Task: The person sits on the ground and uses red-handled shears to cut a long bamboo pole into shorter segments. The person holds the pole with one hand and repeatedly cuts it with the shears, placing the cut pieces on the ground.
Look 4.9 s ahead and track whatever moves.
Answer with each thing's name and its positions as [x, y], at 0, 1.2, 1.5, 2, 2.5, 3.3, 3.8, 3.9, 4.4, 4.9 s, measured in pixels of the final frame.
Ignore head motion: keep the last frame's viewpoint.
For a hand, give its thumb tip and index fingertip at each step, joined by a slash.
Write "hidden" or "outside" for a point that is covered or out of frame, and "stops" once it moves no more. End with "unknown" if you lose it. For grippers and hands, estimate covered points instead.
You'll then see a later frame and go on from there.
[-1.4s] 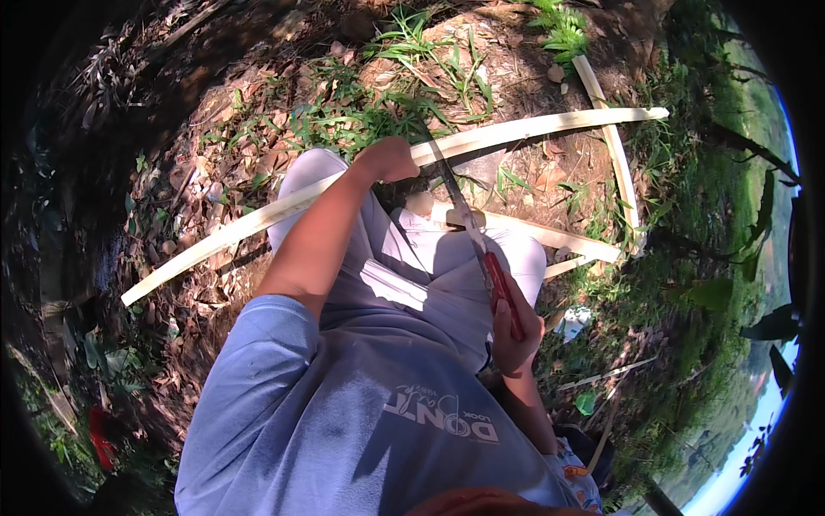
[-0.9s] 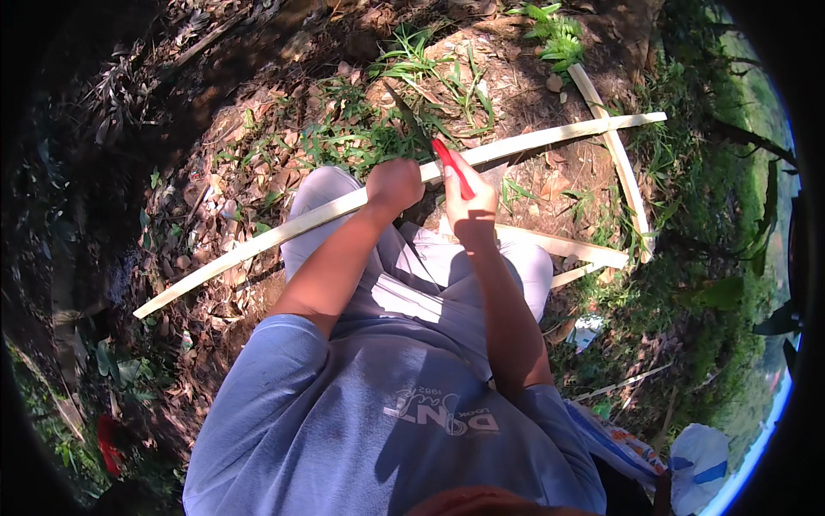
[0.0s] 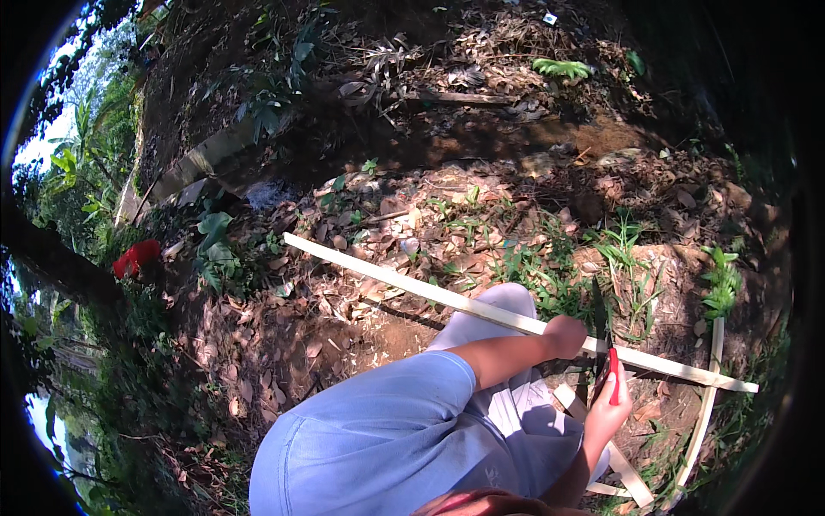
red-handled hand saw: [607, 346] [602, 411] [611, 343] [603, 342] [593, 366] [602, 339] [570, 427] [570, 432] [605, 327] [566, 431]
long pale bamboo strip: [539, 328] [550, 338] [553, 335] [547, 338] [554, 337] stops
right hand: [613, 375]/[618, 364] [569, 466]/[591, 454] [599, 380]/[608, 370] [590, 384]/[603, 371] [574, 406]/[582, 395] [593, 375]/[608, 363] [549, 487]/[561, 472] [549, 492]/[563, 476] [597, 357]/[610, 345] [540, 490]/[556, 475]

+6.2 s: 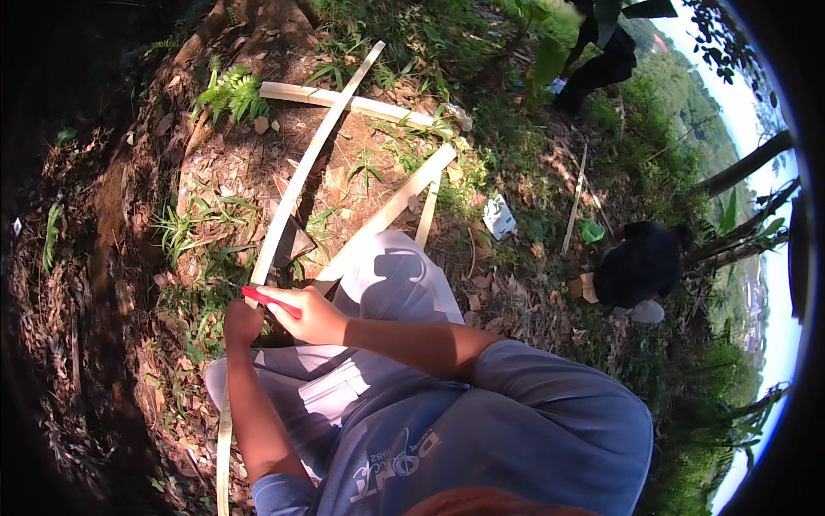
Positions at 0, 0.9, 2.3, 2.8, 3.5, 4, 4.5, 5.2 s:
red-handled hand saw: [247, 293] [274, 303] [236, 293] [252, 290] [283, 298] [321, 310] [290, 312] [311, 306]
long pale bamboo strip: [245, 319] [244, 319] [245, 322] [254, 321] [260, 329] stops
right hand: [275, 310]/[261, 289] [325, 327]/[308, 301] [267, 323]/[245, 285] [282, 317]/[270, 289] [332, 319]/[322, 305] [393, 327]/[374, 302] [345, 320]/[330, 303] [373, 321]/[357, 299]

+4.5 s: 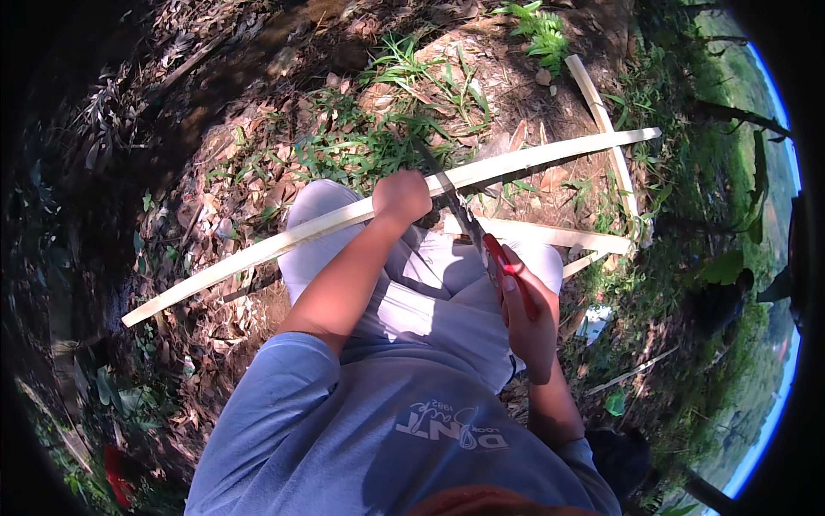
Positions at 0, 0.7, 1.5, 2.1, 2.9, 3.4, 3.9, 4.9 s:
red-handled hand saw: [470, 226] [478, 238] [445, 171] [456, 198] [493, 273] [449, 183] [459, 215] [437, 156]
right hand: [506, 279]/[503, 254] [511, 300]/[513, 272] [479, 219]/[477, 201] [480, 248]/[484, 221] [531, 350]/[536, 317] [476, 227]/[476, 206] [490, 270]/[488, 248] [457, 193]/[458, 175]

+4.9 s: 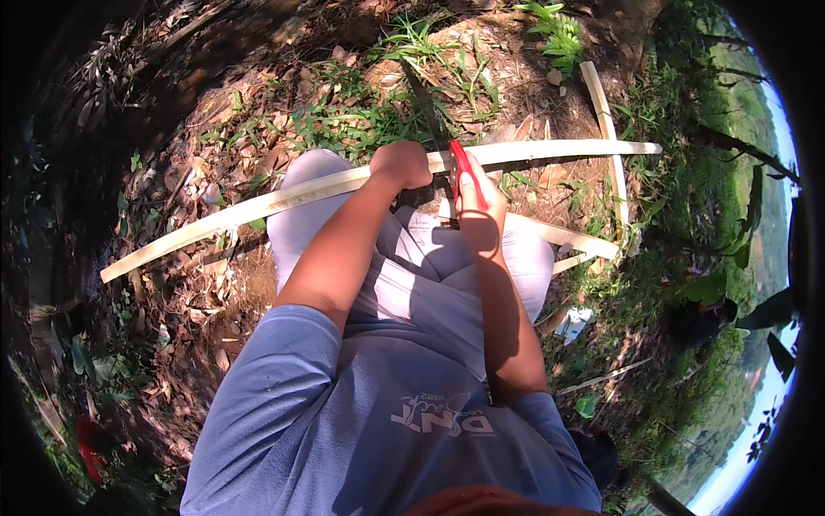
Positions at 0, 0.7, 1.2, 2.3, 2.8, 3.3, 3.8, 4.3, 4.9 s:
red-handled hand saw: [445, 137] [475, 241] [446, 132] [453, 175] [455, 169] [431, 185] [410, 153] [441, 206] [408, 145]
long pale bamboo strip: [388, 169] [387, 166] [387, 164] [386, 163] [384, 163] [380, 184] [362, 174] stops
left hand: [416, 173]/[410, 169] [412, 174]/[407, 169] [410, 169]/[406, 166] [409, 169]/[405, 164] [412, 169]/[405, 166] [390, 190]/[380, 185] [378, 179]/[368, 177] stops
right hand: [461, 176]/[463, 158] [502, 312]/[505, 281] [457, 165]/[461, 147] [468, 233]/[469, 213] [461, 221]/[467, 201] [435, 239]/[450, 204] [435, 212]/[438, 183] [468, 263]/[471, 231] [433, 188]/[431, 162]

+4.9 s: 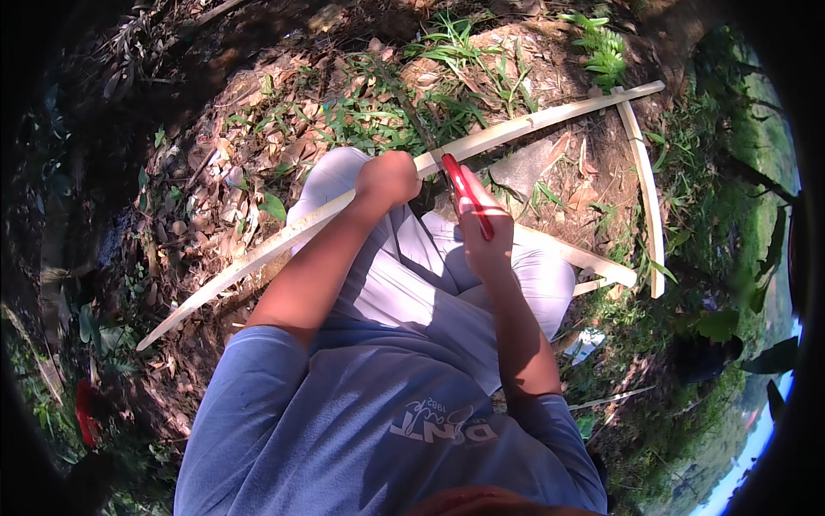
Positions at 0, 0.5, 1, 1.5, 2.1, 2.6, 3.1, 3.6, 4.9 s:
red-handled hand saw: [441, 155] [466, 213] [443, 159] [496, 276] [459, 196] [450, 182] [469, 234] [479, 238] [470, 215]
left hand: [411, 184]/[401, 181] [412, 181]/[397, 176] [409, 179]/[406, 177] [413, 185]/[402, 179] [410, 179]/[396, 178] [409, 179]/[401, 176] [411, 180]/[394, 186] [411, 174]/[395, 167] [399, 168]/[396, 165]
right hand: [463, 202]/[463, 174] [495, 283]/[499, 253] [463, 211]/[467, 181] [532, 362]/[536, 326] [485, 260]/[484, 235] [473, 237]/[477, 205] [492, 299]/[498, 267] [511, 314]/[516, 278] [502, 281]/[503, 249]

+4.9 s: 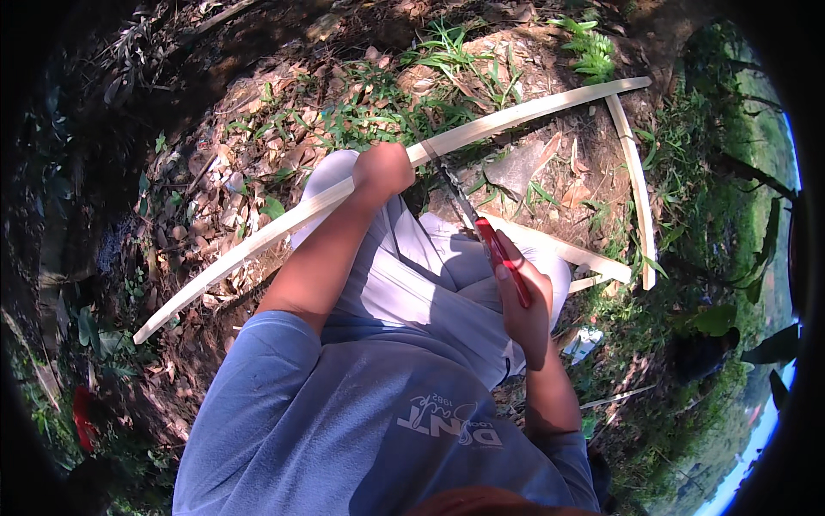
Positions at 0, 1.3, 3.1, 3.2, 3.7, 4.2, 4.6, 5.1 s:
red-handled hand saw: [467, 209] [421, 130] [508, 222] [489, 232] [420, 125] [492, 265] [417, 126] [479, 244]
right hand: [499, 272]/[499, 242] [440, 163]/[441, 142] [546, 289]/[544, 259] [524, 301]/[527, 268] [450, 165]/[447, 145] [522, 332]/[526, 297] [442, 175]/[442, 148] [515, 322]/[518, 289]

